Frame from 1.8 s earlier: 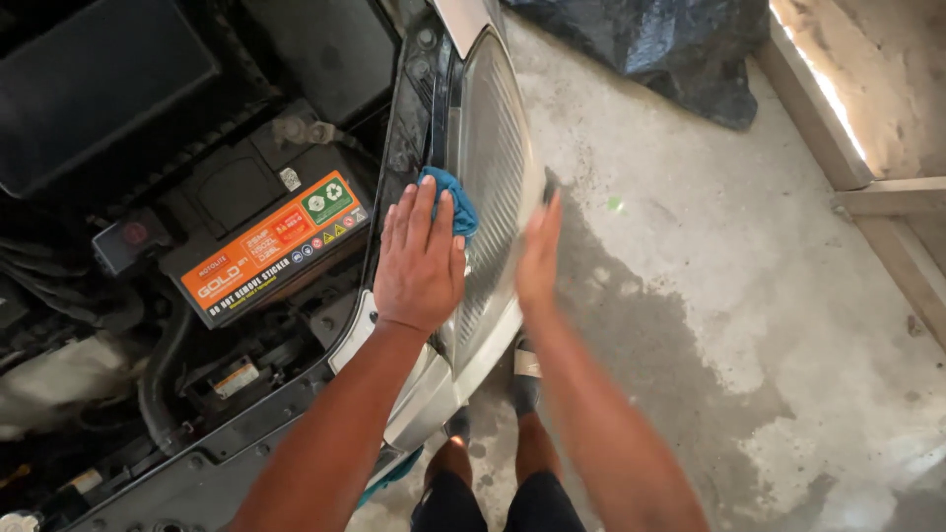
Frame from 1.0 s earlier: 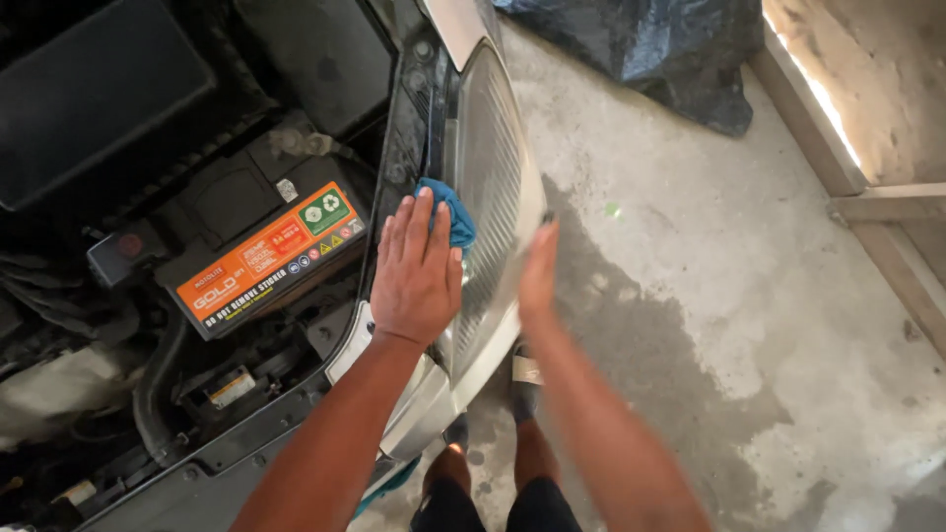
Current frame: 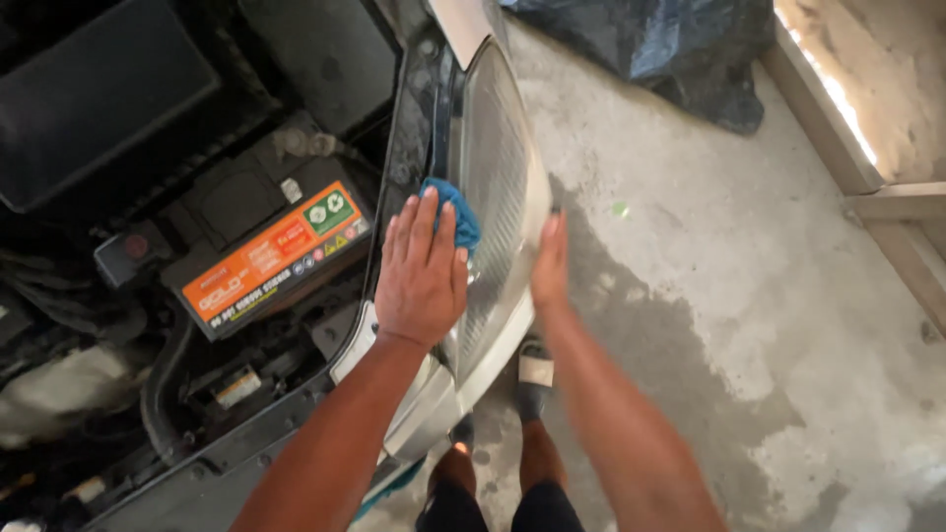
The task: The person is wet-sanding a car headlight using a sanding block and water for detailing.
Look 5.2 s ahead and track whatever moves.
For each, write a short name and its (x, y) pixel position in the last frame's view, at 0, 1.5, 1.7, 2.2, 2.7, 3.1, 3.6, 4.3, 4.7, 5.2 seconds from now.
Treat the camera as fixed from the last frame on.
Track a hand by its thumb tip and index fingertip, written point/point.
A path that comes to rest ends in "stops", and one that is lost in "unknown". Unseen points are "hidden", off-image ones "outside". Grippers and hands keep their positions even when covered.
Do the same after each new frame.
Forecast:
blue cloth: (452, 214) (455, 214) (454, 222) (456, 214) (459, 215) (499, 109) (509, 294) (506, 294) (504, 284) (473, 344)
dark sanding block: (554, 214) hidden (493, 261) (500, 219) (535, 205) (541, 297) (601, 332) (611, 346) (576, 369) (583, 330)
left hand: (460, 246)/(446, 199) (461, 246)/(448, 200) (461, 252)/(448, 206) (462, 249)/(448, 201) (470, 255)/(450, 206) (520, 148)/(523, 99) (517, 341)/(525, 305) (516, 340)/(519, 308) (489, 303)/(523, 260) (467, 399)/(482, 368)
right hand: (553, 224)/(561, 211) (512, 211)/(539, 169) (487, 264)/(514, 217) (493, 226)/(525, 176) (531, 222)/(546, 189) (538, 309)/(552, 278) (602, 328)/(610, 297) (618, 338)/(622, 314) (582, 365)/(587, 336) (579, 328)/(590, 294)

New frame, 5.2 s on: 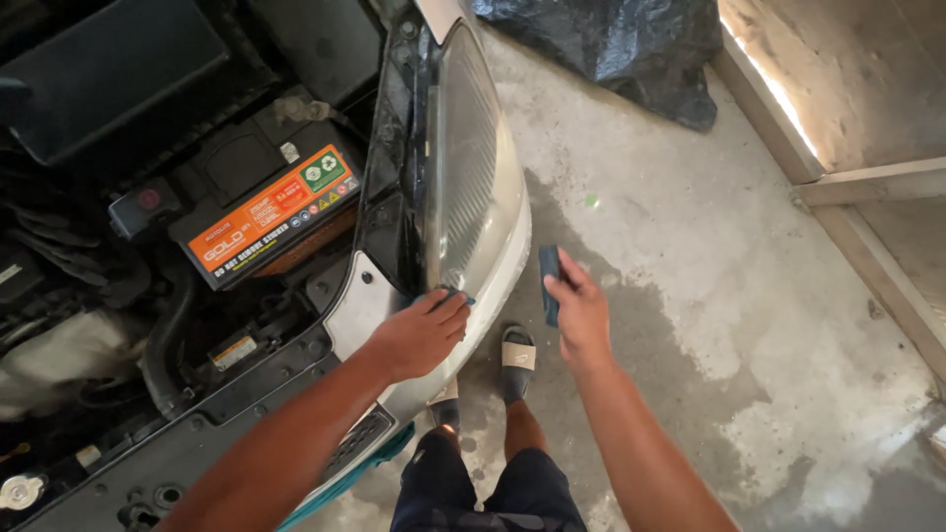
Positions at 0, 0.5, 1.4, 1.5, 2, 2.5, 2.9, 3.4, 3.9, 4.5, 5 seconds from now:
blue cloth: (451, 297) (407, 179) stops
dark sanding block: (550, 284) (469, 239) (457, 82) (464, 144) (460, 134) (458, 137) (462, 70) (454, 66) (456, 83) (461, 148) (487, 131)
left hand: (446, 346)/(460, 319) (412, 206)/(402, 173) (412, 203)/(402, 174) (413, 205)/(402, 174) stops
right hand: (546, 282)/(555, 252) (460, 235)/(468, 215) (464, 109)/(463, 89) (465, 162)/(464, 142) (469, 160)/(465, 133) (466, 161)/(451, 134) (477, 93)/(470, 65) (464, 101)/(452, 73) (465, 112)/(450, 83) (459, 172)/(441, 139) (489, 154)/(484, 133)

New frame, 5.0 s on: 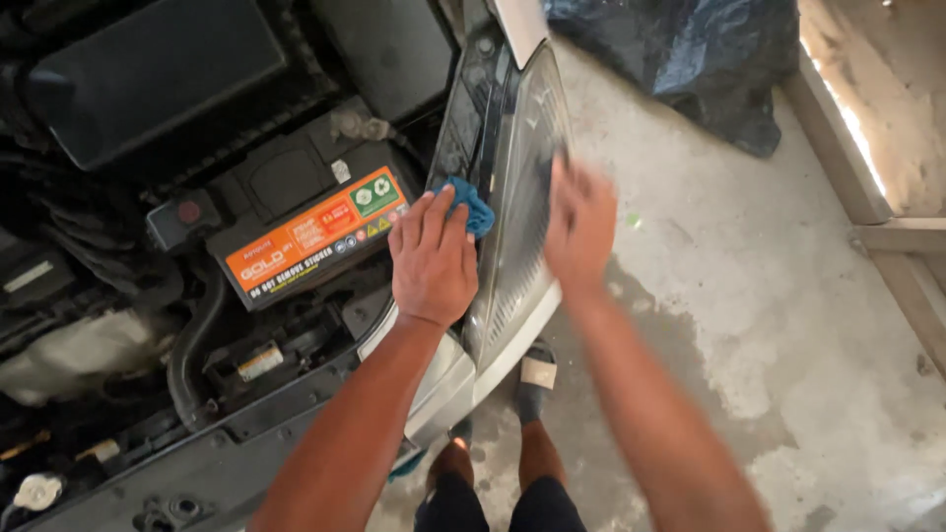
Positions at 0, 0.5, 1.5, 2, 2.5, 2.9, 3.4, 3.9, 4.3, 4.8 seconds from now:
blue cloth: (469, 207) (468, 207) (472, 183) (527, 252) (523, 87) (486, 288) (514, 184) (608, 326) (658, 461) outside
dark sanding block: (560, 166) (567, 175) (531, 220) (527, 331) (587, 305) (606, 286) (613, 305) (642, 415) outside outside
left hand: (471, 234)/(463, 199) (471, 238)/(463, 206) (471, 236)/(463, 203) (523, 309)/(526, 275) (574, 131)/(566, 63) (531, 320)/(554, 279) (551, 205)/(541, 172) (649, 415)/(643, 374) outside outside
right hand: (559, 190)/(558, 168) (567, 191)/(572, 167) (529, 251)/(526, 226) (540, 314)/(549, 294) (600, 294)/(595, 276) (622, 275)/(613, 256) (631, 291)/(617, 269) (643, 378)/(629, 355) outside outside

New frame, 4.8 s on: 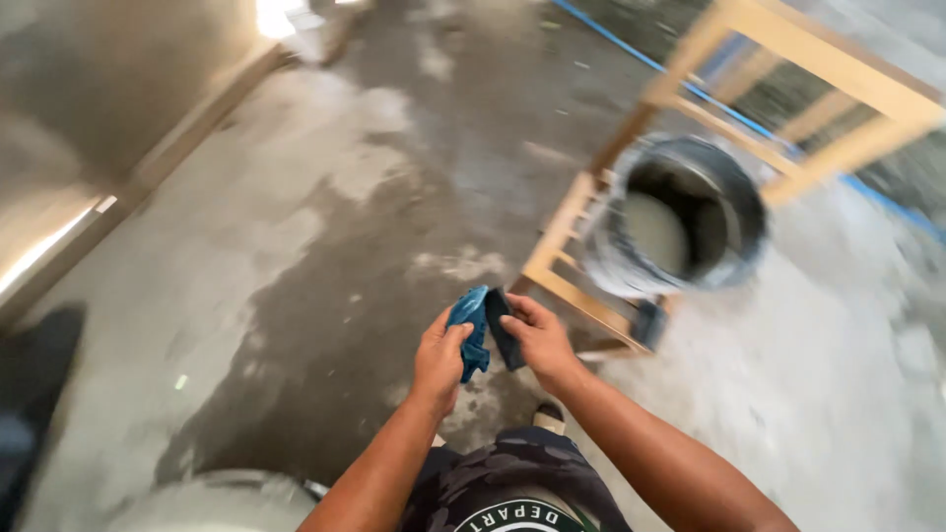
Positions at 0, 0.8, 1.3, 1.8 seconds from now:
blue cloth: (470, 330) (632, 299) (579, 280) (579, 280)
dark sanding block: (504, 328) (705, 311) (669, 304) (594, 251)
left hand: (468, 327)/(472, 305) (690, 271)/(702, 259) (617, 266)/(609, 269) (595, 243)/(596, 243)
right hand: (504, 320)/(498, 300) (715, 305)/(721, 290) (674, 298)/(680, 291) (618, 258)/(633, 246)

